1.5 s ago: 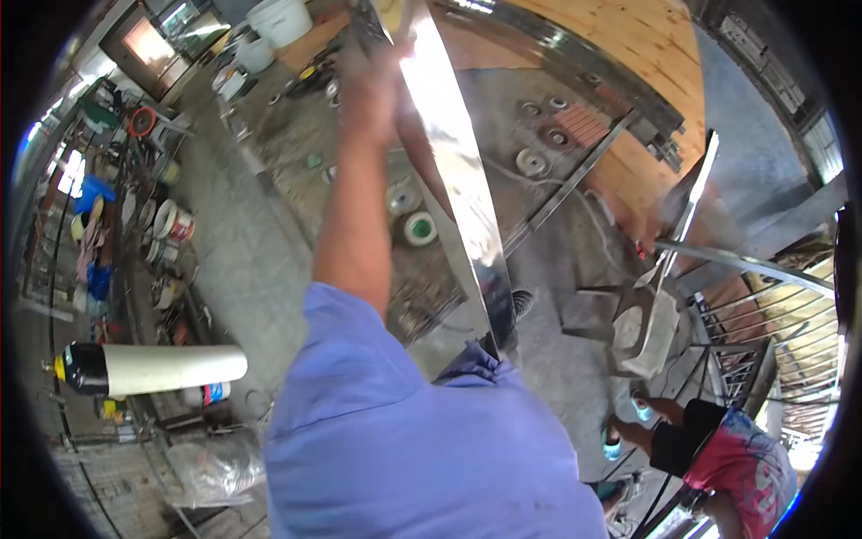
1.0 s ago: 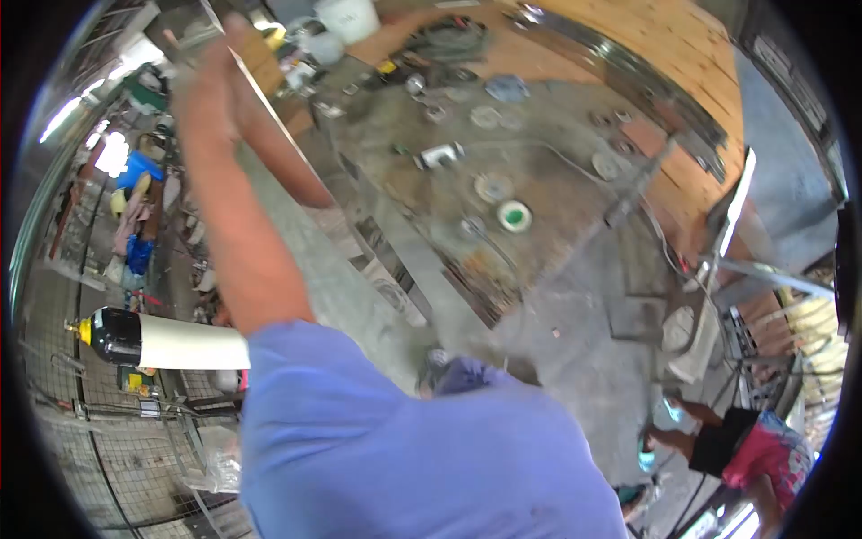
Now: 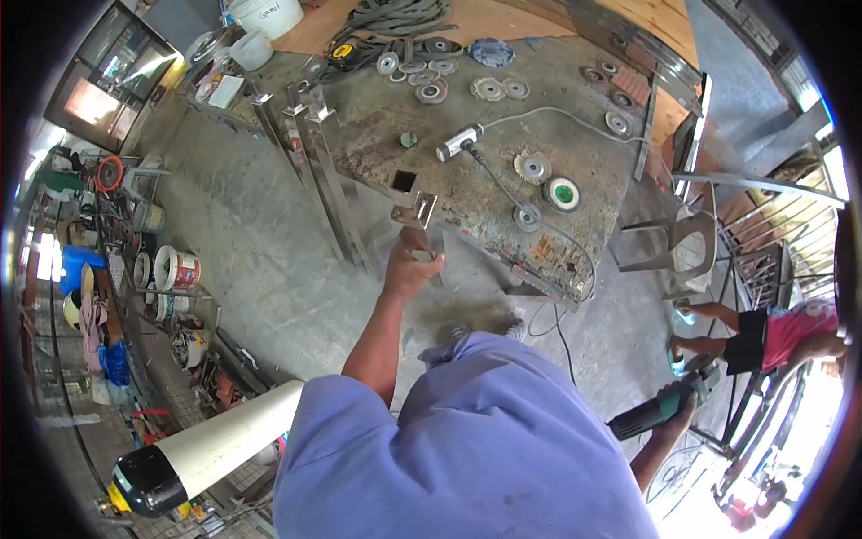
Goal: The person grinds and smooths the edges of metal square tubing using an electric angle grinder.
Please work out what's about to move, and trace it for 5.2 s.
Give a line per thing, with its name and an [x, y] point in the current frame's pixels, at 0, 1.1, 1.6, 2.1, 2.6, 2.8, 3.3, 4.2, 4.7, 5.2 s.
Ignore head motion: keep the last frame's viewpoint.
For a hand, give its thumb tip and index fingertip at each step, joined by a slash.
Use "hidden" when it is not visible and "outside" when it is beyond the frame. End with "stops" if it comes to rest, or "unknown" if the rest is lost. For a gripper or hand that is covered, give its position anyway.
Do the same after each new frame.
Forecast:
square steel tube post: [415, 225] [445, 206] [462, 219] stops
teal and silver angle grinder: [667, 407] [527, 278] [434, 209] [433, 192] [427, 189] [423, 190] [426, 188] [423, 185] [425, 186] [434, 187]
left hand: [441, 257]/[431, 248] [435, 237]/[444, 219] [436, 242]/[444, 206] [436, 242]/[448, 198] stops
right hand: [694, 394]/[687, 376] [504, 320]/[559, 245] [405, 249]/[463, 183] [404, 226]/[461, 172] [396, 221]/[454, 172] [392, 222]/[452, 170] [390, 217]/[454, 172] [392, 212]/[452, 167] [391, 219]/[453, 166] [403, 219]/[460, 169]

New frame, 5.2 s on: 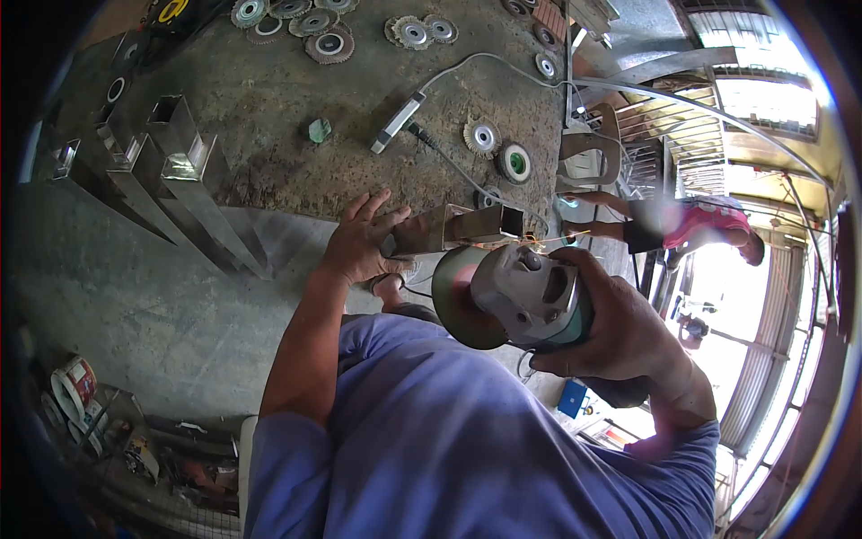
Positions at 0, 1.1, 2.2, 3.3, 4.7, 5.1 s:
square steel tube post: [442, 229] [444, 229] [443, 230] [430, 225] [418, 218] [421, 219]
teal and silver angle grinder: [539, 300] [526, 297] [531, 298] [587, 314] [523, 316] [510, 307]
left hand: [406, 265]/[406, 206] [406, 266]/[406, 208] [405, 264]/[409, 207] [401, 268]/[401, 210] [410, 268]/[394, 216] [408, 273]/[393, 222]
right hand: [543, 371]/[551, 257] [530, 367]/[538, 257] [537, 373]/[540, 252] [578, 364]/[591, 274] [530, 380]/[535, 263] [514, 376]/[521, 259]

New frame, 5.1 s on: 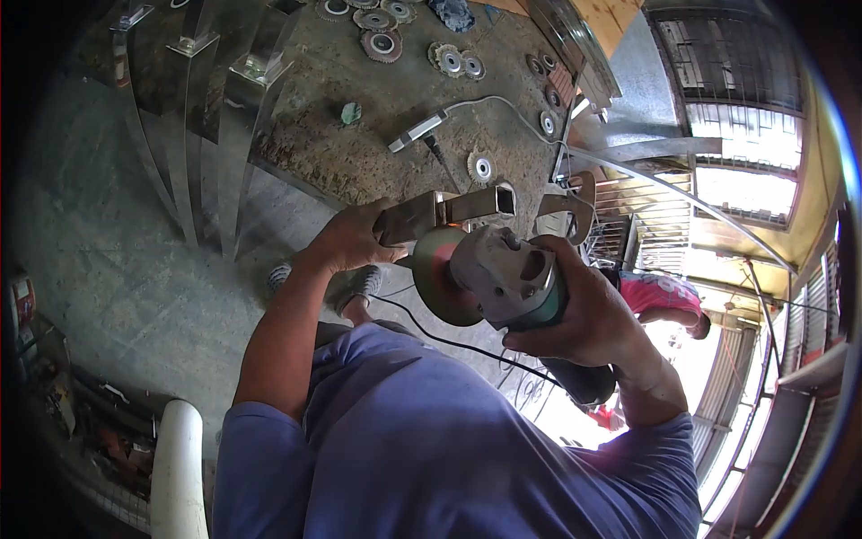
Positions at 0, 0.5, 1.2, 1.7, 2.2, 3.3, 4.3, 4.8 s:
square steel tube post: [426, 214] [424, 213] [423, 213] [423, 214] [422, 215] [424, 214] [443, 258] [443, 239]
teal and silver angle grinder: [516, 283] [513, 282] [516, 282] [512, 279] [513, 278] [515, 273] [554, 355] [554, 349]
left hand: [403, 259]/[396, 212] [400, 258]/[396, 213] [400, 257]/[396, 211] [399, 257]/[395, 211] [398, 257]/[395, 211] [398, 258]/[395, 211] [414, 275]/[417, 219] [432, 268]/[430, 214]
right hand: [513, 347]/[528, 246] [508, 347]/[528, 242] [509, 348]/[529, 243] [507, 346]/[525, 240] [508, 344]/[525, 239] [513, 340]/[523, 237] [541, 409]/[573, 322] [546, 395]/[570, 320]

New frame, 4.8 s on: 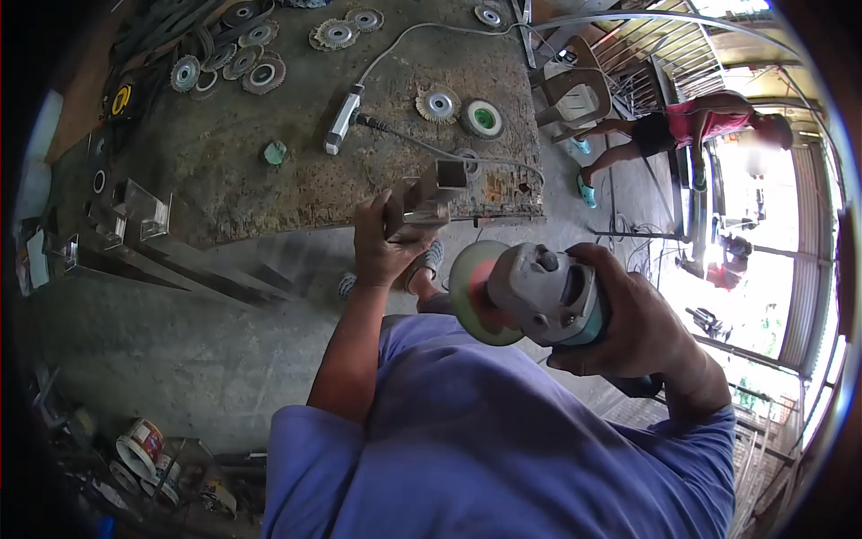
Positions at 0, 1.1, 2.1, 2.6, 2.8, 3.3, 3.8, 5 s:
square steel tube post: [420, 208] [425, 208] [433, 204] [430, 202] [429, 205] [394, 208] [370, 207] [369, 211]
teal and silver angle grinder: [555, 300] [516, 257] [503, 256] [498, 259] [549, 270] [640, 275] [614, 235] [462, 283]
left hand: [429, 239]/[389, 195] [424, 236]/[392, 201] [426, 240]/[393, 200] [427, 240]/[394, 201] [427, 243]/[395, 203] [412, 246]/[385, 216] [401, 228]/[374, 210] [365, 254]/[333, 197]
right hand: [557, 363]/[570, 253] [525, 323]/[527, 211] [521, 331]/[512, 207] [517, 335]/[509, 208] [558, 334]/[559, 221] [657, 283]/[639, 230] [620, 239]/[611, 189] [478, 368]/[481, 225]

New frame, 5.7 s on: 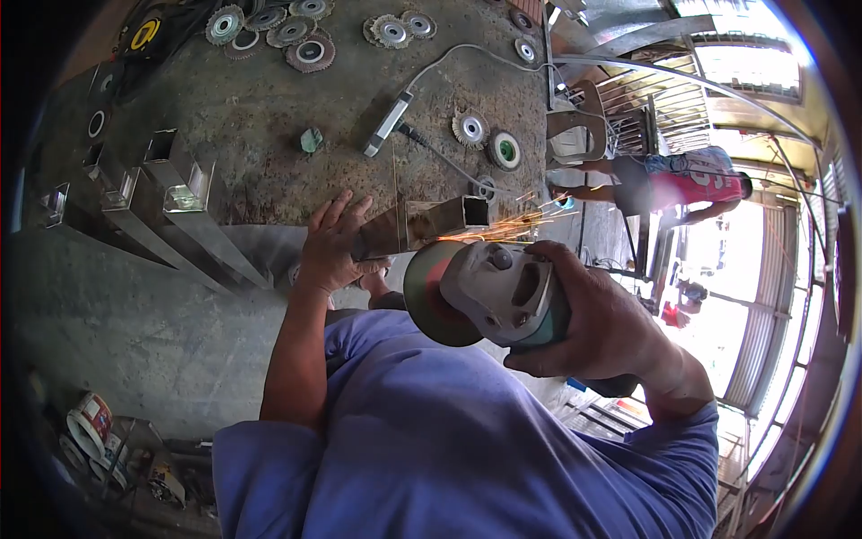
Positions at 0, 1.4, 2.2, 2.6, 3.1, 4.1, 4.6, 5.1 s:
teal and silver angle grinder: [513, 298] [509, 298] [496, 303] [495, 301] [510, 297] [495, 301] [499, 299] [547, 275]
right hand: [520, 370]/[527, 252] [520, 369]/[528, 251] [503, 376]/[514, 255] [503, 375]/[515, 254] [519, 370]/[527, 254] [509, 370]/[515, 251] [511, 370]/[514, 248] [573, 336]/[557, 227]

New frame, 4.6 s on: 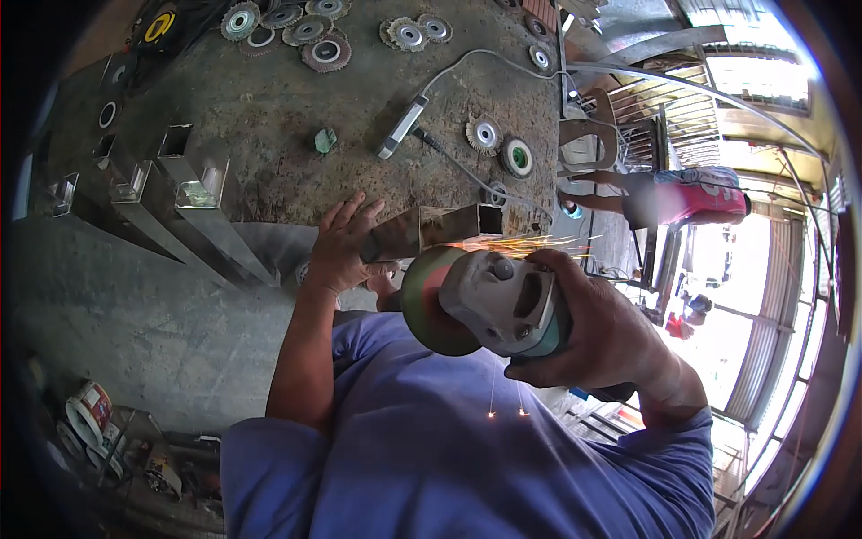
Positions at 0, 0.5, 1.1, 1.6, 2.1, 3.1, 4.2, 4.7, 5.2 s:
square steel tube post: [418, 230] [416, 221] [413, 218] [414, 216] [419, 219] [429, 232] [422, 219] [403, 217] [355, 241]
teal and silver angle grinder: [512, 307] [558, 285] [547, 253] [549, 248] [553, 256] [526, 299] [521, 307] [645, 296] [624, 271]
left hand: [392, 270]/[382, 204] [388, 274]/[378, 203] [384, 275]/[377, 208] [385, 277]/[378, 210] [385, 275]/[378, 206] [387, 268]/[379, 210] [389, 269]/[379, 205] [387, 264]/[372, 210] [392, 261]/[368, 248]
right hand: [520, 378]/[528, 258] [582, 346]/[570, 237] [584, 301]/[549, 200] [583, 289]/[544, 198] [587, 304]/[557, 206] [532, 371]/[540, 257] [527, 378]/[540, 261] [670, 322]/[646, 258] [659, 275]/[633, 233]

